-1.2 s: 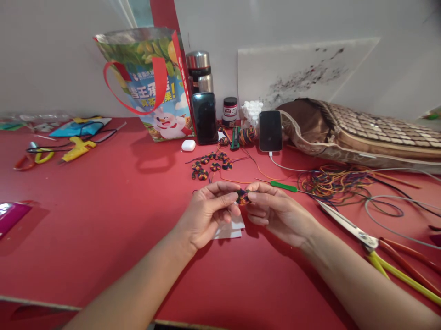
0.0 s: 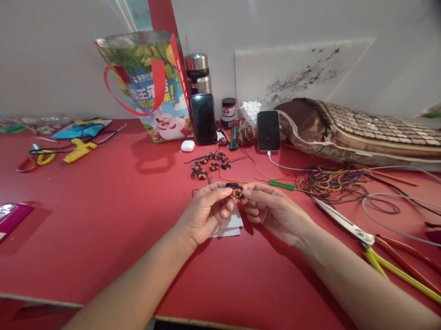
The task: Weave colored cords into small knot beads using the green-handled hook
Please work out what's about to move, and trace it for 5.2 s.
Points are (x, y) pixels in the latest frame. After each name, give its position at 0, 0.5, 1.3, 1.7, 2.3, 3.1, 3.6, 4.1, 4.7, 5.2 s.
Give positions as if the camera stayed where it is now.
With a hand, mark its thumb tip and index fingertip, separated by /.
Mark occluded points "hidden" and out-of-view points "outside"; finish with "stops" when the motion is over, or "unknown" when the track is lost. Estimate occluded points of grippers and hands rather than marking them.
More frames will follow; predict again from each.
multicolored cord knot bead with loose ends: (236, 192) (240, 196) (224, 183) (212, 174) (207, 173) (221, 182) (212, 180) (213, 183) (224, 186) (247, 216)
green-handled hook: (281, 185) (281, 185) (281, 185) (272, 184) (302, 151) (261, 183) (320, 167) stops
left hand: (238, 190)/(232, 193) (243, 193)/(231, 192) (229, 180)/(219, 182) (216, 172)/(207, 174) (205, 170)/(199, 170) (217, 181)/(221, 177) (208, 177)/(209, 174) (209, 180)/(208, 177) (225, 183)/(218, 184) (247, 211)/(240, 210)
right hand: (243, 192)/(246, 195) (245, 188)/(247, 195) (306, 157)/(296, 155) (289, 187)/(279, 187) (292, 160)/(292, 169) (231, 189)/(238, 193) (286, 168)/(289, 176) (281, 165)/(285, 173) (278, 158)/(278, 161) (277, 157)/(278, 160)

